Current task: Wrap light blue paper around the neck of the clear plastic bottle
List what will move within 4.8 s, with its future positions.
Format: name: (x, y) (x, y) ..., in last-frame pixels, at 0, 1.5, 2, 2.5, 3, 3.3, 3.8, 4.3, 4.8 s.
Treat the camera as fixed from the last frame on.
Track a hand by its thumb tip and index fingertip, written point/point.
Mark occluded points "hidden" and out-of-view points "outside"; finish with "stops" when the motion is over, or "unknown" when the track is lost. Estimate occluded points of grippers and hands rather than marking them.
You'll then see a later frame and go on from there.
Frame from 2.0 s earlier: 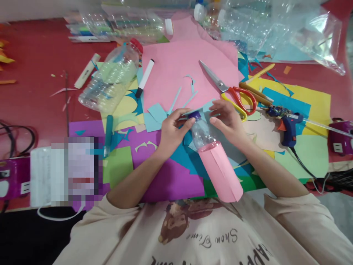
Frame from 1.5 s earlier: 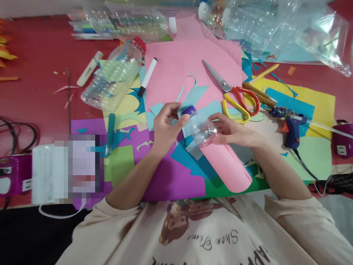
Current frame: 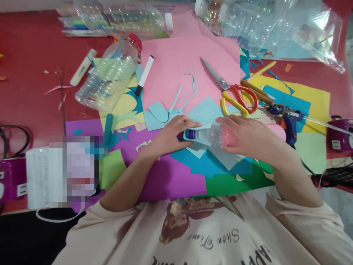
clear bottle with pink paper wrap and blue cap: (236, 135) (234, 143) (234, 143) (234, 143) (234, 143) (234, 143) (234, 143) (237, 141) (239, 146)
light blue paper piece: (200, 128) (199, 135) (199, 135) (199, 135) (199, 135) (199, 134) (199, 135) (201, 145) (205, 142)
left hand: (196, 140)/(201, 126) (203, 152)/(207, 132) (204, 152)/(208, 132) (205, 152)/(208, 133) (204, 151)/(207, 133) (204, 150)/(207, 133) (204, 151)/(206, 132) (205, 154)/(203, 124) (202, 142)/(192, 139)
right hand: (222, 143)/(218, 124) (208, 157)/(213, 130) (208, 152)/(211, 128) (210, 151)/(212, 127) (211, 151)/(211, 129) (209, 152)/(211, 130) (207, 152)/(212, 127) (212, 147)/(215, 129) (213, 148)/(222, 130)

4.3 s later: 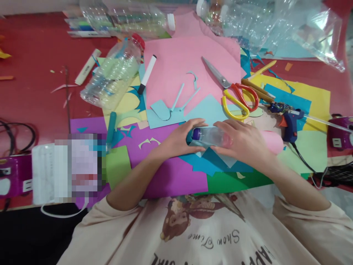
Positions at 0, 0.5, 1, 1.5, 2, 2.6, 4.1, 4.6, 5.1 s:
light blue paper piece: (202, 142) (206, 140) (206, 138) (206, 138) (206, 137) (206, 136) (206, 137) (212, 133) (212, 133)
left hand: (206, 151)/(204, 122) (204, 139)/(194, 136) (202, 137)/(194, 133) (199, 133)/(195, 134) (201, 135)/(193, 132) (197, 131)/(194, 133) (196, 130)/(194, 131) (202, 133)/(195, 134) (200, 133)/(194, 136)
right hand: (213, 145)/(216, 126) (214, 145)/(223, 127) (212, 143)/(222, 128) (213, 142)/(222, 128) (212, 143)/(221, 127) (212, 143)/(222, 127) (214, 142)/(221, 126) (219, 138)/(222, 124) (218, 138)/(221, 124)

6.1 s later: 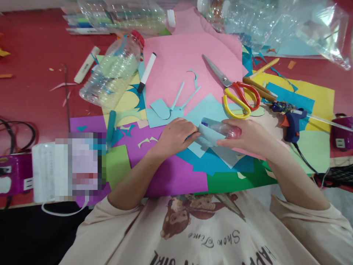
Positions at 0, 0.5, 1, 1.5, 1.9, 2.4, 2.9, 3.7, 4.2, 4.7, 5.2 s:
clear bottle with pink paper wrap and blue cap: (242, 137) (242, 139) (245, 146) (245, 153) (245, 153) (243, 153) (247, 152) (249, 151) (247, 149) (243, 148) (243, 147)
light blue paper piece: (211, 135) (209, 140) (210, 147) (208, 151) (208, 151) (208, 146) (213, 148) (214, 148) (212, 146) (209, 141) (209, 139)
left hand: (201, 134)/(193, 136) (200, 134)/(192, 137) (202, 136)/(196, 133) (204, 139)/(202, 141) (204, 139)/(199, 142) (204, 141)/(201, 143) (203, 140)/(203, 139) (204, 137)/(201, 138) (202, 132)/(197, 132) (201, 130)/(194, 139) (201, 130)/(192, 139)
right hand: (217, 140)/(222, 127) (216, 143)/(221, 130) (218, 152)/(223, 132) (217, 160)/(222, 138) (218, 159)/(221, 138) (216, 158)/(219, 139) (222, 158)/(225, 137) (224, 158)/(228, 136) (221, 154)/(227, 132) (216, 152)/(225, 131) (214, 151)/(223, 131)

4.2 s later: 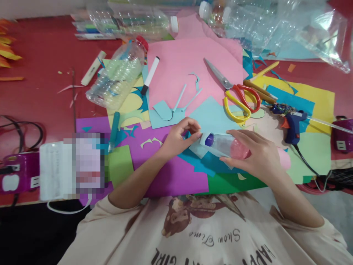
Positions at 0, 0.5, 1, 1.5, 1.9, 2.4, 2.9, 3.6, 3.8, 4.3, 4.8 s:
clear bottle with pink paper wrap and blue cap: (247, 150) (243, 149) (243, 148) (242, 149) (242, 149) (241, 149) (242, 149) (242, 149) (242, 149) (248, 157) (247, 167)
light blue paper piece: (213, 147) (210, 142) (210, 140) (210, 140) (211, 140) (210, 140) (210, 140) (210, 139) (210, 139) (220, 144) (221, 148)
left hand: (203, 133)/(198, 133) (202, 131)/(195, 139) (202, 131)/(193, 139) (199, 132)/(192, 140) (200, 132)/(193, 140) (200, 132)/(192, 141) (201, 133)/(192, 141) (199, 132)/(192, 141) (197, 130)/(192, 140) (199, 137)/(208, 132) (203, 151)/(203, 145)
right hand: (222, 154)/(228, 134) (216, 152)/(226, 132) (215, 152)/(224, 132) (213, 150)/(221, 133) (212, 150)/(221, 133) (213, 150)/(221, 133) (213, 150)/(222, 133) (214, 150)/(221, 133) (213, 150)/(221, 133) (230, 153)/(223, 145) (234, 152)/(225, 158)

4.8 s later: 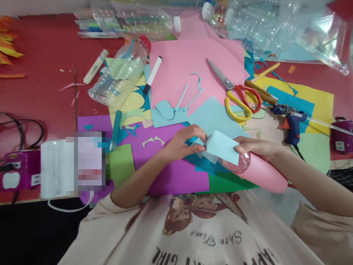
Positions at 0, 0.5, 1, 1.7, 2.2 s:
left hand: (206, 150)/(205, 144) (208, 154)/(201, 150) (211, 158)/(198, 151) (207, 149)/(200, 150) (208, 145)/(199, 149)
right hand: (236, 151)/(227, 158) (234, 153)/(225, 161) (231, 157)/(225, 163) (231, 151)/(225, 162) (229, 149)/(225, 162)

